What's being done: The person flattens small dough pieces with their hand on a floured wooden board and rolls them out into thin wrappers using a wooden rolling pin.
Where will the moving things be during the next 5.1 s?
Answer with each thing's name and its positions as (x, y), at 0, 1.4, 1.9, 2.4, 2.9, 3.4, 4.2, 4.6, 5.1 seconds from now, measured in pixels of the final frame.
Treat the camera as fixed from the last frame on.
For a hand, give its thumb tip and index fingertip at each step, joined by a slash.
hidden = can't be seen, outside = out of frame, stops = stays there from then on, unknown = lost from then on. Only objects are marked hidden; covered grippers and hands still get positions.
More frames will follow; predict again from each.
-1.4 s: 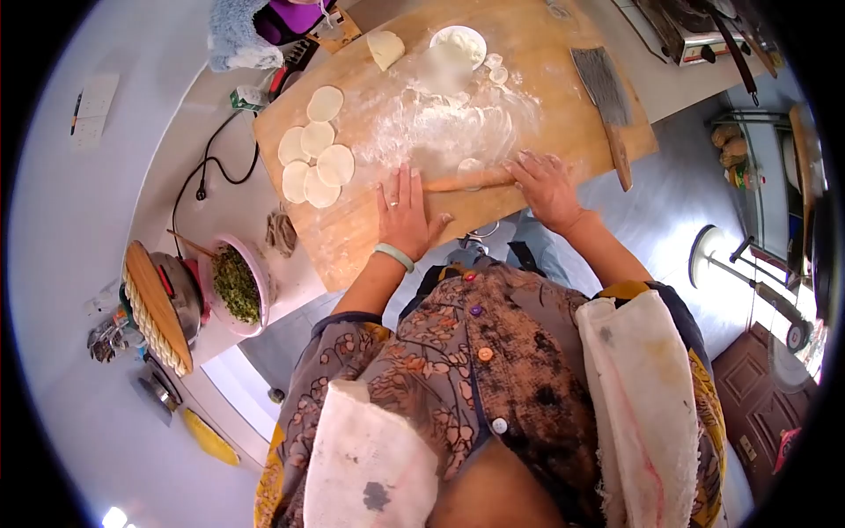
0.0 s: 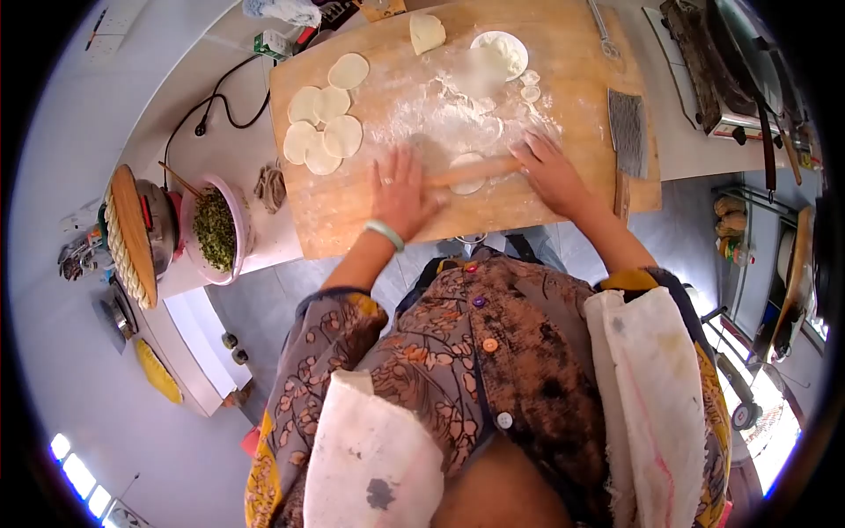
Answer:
wooden rolling pin: (473, 172) (456, 185) (458, 205) (481, 169) (479, 187) (470, 175) (472, 185) (476, 208) (505, 153)
round dough wrapper: (467, 173) (467, 173) (467, 173) (467, 173) (467, 173) (467, 173) (467, 173) (467, 173) (462, 198)
left hand: (440, 197)/(416, 152) (432, 192)/(413, 143) (426, 219)/(408, 167) (450, 157)/(434, 109) (444, 193)/(434, 143) (438, 179)/(425, 133) (444, 212)/(423, 162) (438, 230)/(426, 181) (459, 195)/(466, 167)
right hand: (526, 166)/(512, 147) (511, 198)/(507, 175) (512, 224)/(507, 200) (528, 193)/(524, 173) (530, 211)/(526, 188) (518, 191)/(516, 170) (518, 187)/(506, 166) (534, 214)/(527, 193) (559, 195)/(565, 178)

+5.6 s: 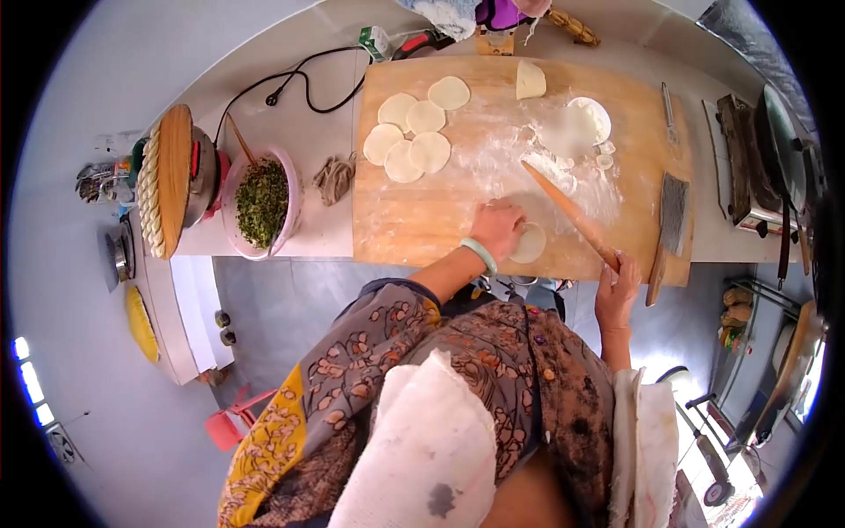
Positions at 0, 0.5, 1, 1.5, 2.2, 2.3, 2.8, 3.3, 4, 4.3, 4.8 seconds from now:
wooden rolling pin: (576, 218) (596, 223) (620, 211) (622, 217) (614, 221) (613, 222) (616, 222) (620, 227) (627, 227) (635, 233) (653, 246)
round dough wrapper: (526, 242) (464, 133) (459, 125) stops
round dough wrapper: hidden hidden hidden (516, 160) (519, 183) hidden hidden hidden (569, 213) (563, 218) (625, 192)
left hand: (522, 226)/(518, 221) (455, 123)/(458, 117) (530, 142)/(542, 124) (521, 171)/(511, 154) (517, 217)/(515, 173) (520, 230)/(521, 181) (520, 235)/(521, 185) (559, 232)/(558, 183) (557, 223)/(576, 202) (559, 225)/(564, 215) (610, 216)/(625, 191)
right hand: (608, 266)/(616, 253) (618, 275)/(628, 261) (628, 269)/(639, 258) (631, 274)/(642, 264) (621, 279)/(632, 268) (620, 279)/(632, 268) (623, 276)/(634, 266) (626, 285)/(638, 276) (634, 287)/(645, 277) (639, 291)/(650, 282) (650, 300)/(661, 293)

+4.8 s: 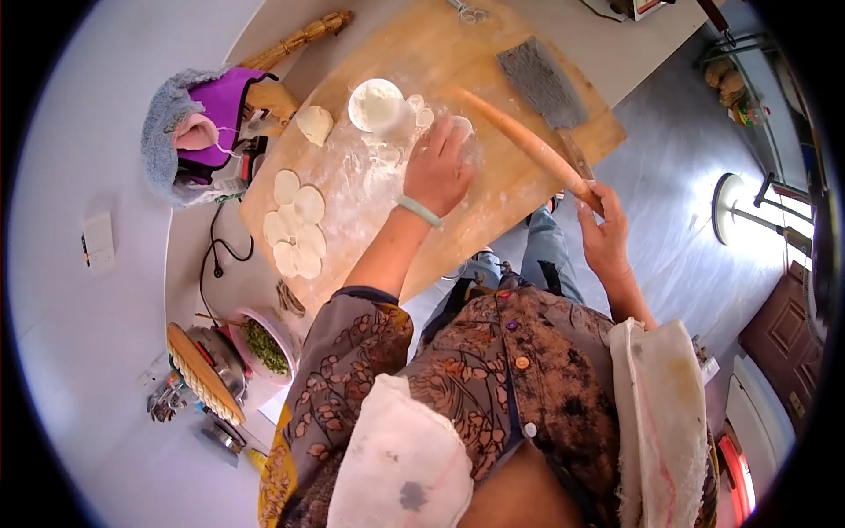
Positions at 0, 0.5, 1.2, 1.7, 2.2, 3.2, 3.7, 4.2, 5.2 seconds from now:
wooden rolling pin: (535, 148) (493, 155) (410, 228) (406, 224) (400, 209) (409, 231) (397, 221) (399, 224) (398, 210)
round dough wrapper: (461, 127) (434, 173) (401, 230) stops
left hand: (468, 162)/(460, 126) (471, 228)/(452, 177) (396, 253)/(355, 221) (398, 254)/(357, 220) (383, 239)/(346, 209) (403, 269)/(368, 234) (385, 248)/(348, 217) (381, 249)/(344, 214) (387, 254)/(343, 224)
right hand: (579, 205)/(586, 187) (548, 210)/(552, 192) (457, 219)/(441, 202) (454, 215)/(433, 199) (449, 194)/(427, 181) (450, 210)/(431, 197) (445, 201)/(425, 190) (449, 219)/(434, 201) (446, 215)/(434, 198)

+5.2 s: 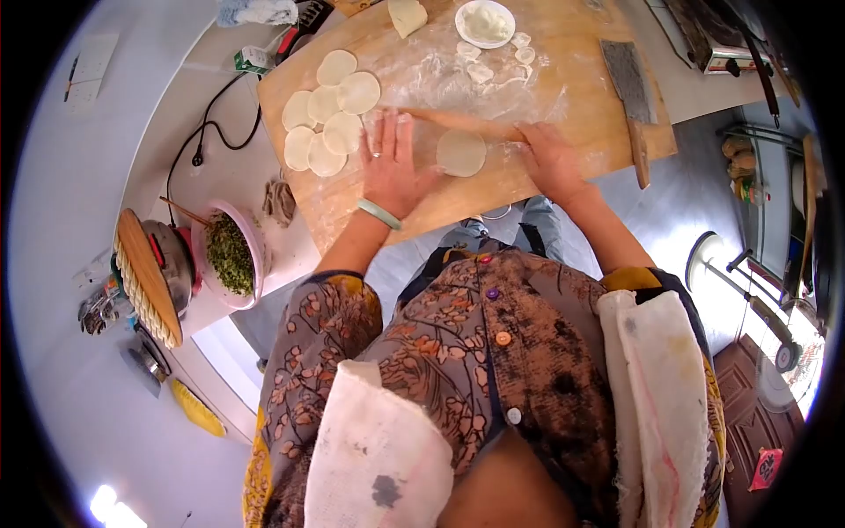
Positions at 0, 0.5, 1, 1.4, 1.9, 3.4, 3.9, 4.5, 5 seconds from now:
wooden rolling pin: (473, 125) (504, 125) (484, 147) (476, 148) (476, 165) (486, 155) (490, 141) (608, 120) (607, 124)
round dough wrapper: (461, 152) (474, 160) (465, 161) (465, 161) (465, 161) (465, 161) (465, 161) (469, 167) (409, 189)
left hand: (440, 168)/(406, 119) (469, 182)/(461, 135) (451, 177)/(417, 128) (447, 178)/(414, 128) (443, 190)/(412, 138) (457, 160)/(432, 112) (436, 198)/(407, 165) (469, 166)/(451, 152) (391, 189)/(385, 184)
right hand: (522, 148)/(517, 127) (560, 155)/(560, 138) (539, 161)/(533, 140) (534, 163)/(525, 142) (537, 187)/(522, 168) (534, 173)/(531, 155) (537, 176)/(532, 152) (641, 174)/(642, 151) (640, 183)/(643, 160)

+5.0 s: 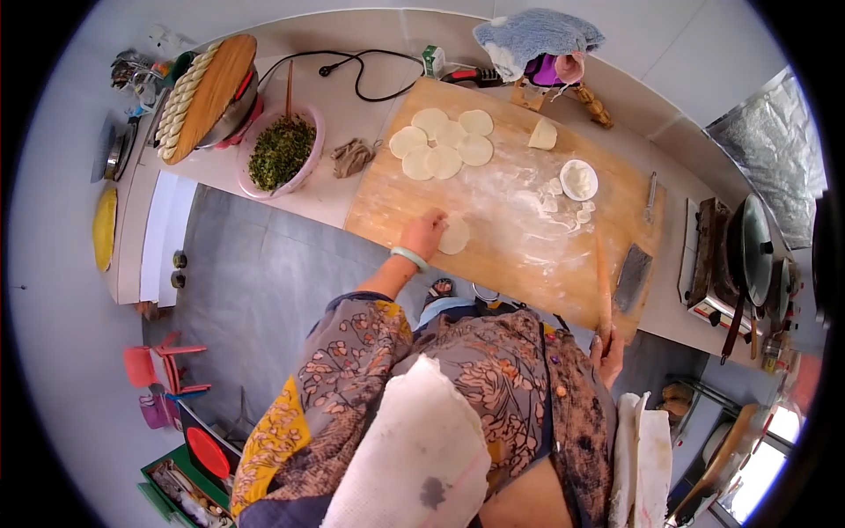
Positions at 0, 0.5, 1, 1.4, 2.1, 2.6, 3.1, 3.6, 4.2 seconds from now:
wooden rolling pin: (605, 290) (586, 302) (585, 323) (592, 358) (604, 336) (606, 336) (606, 334) (597, 332) (597, 335)
round dough wrapper: (452, 235) (408, 140) (401, 165) stops
small dough piece: (549, 203) (549, 203) (549, 203) (550, 203) (529, 228) (526, 228) (523, 228) (520, 228) (524, 220)
left hand: (445, 224)/(442, 217) (391, 150)/(394, 141) (494, 202)/(503, 184) (551, 213)/(552, 197) (527, 239)/(531, 210) (546, 259)/(566, 224) (552, 254)/(565, 225) (523, 231)/(526, 213) (522, 235)/(531, 222)
right hand: (600, 339)/(612, 325) (572, 352)/(587, 340) (564, 369)/(580, 359) (567, 398)/(581, 390) (589, 380)/(601, 371) stops

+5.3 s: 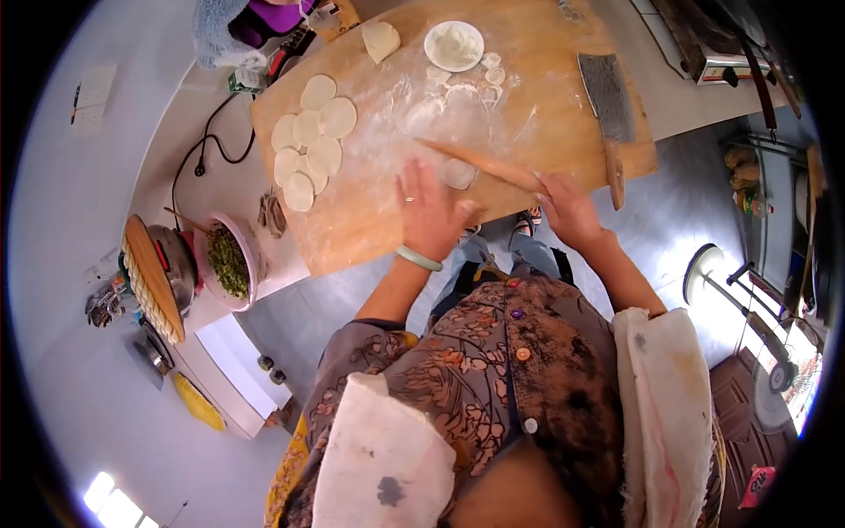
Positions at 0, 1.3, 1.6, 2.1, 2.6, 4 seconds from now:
wooden rolling pin: (491, 165) (453, 151) (456, 170) (454, 151) (460, 165) (452, 159)
left hand: (473, 205)/(427, 161) (429, 187)/(398, 137) (434, 212)/(405, 162) (426, 181)/(394, 133) (426, 191)/(397, 142) (429, 185)/(393, 147)
right hand: (542, 197)/(537, 175) (505, 154)/(492, 134) (507, 169)/(492, 151) (496, 153)/(485, 131) (523, 168)/(515, 147) (495, 155)/(484, 134)

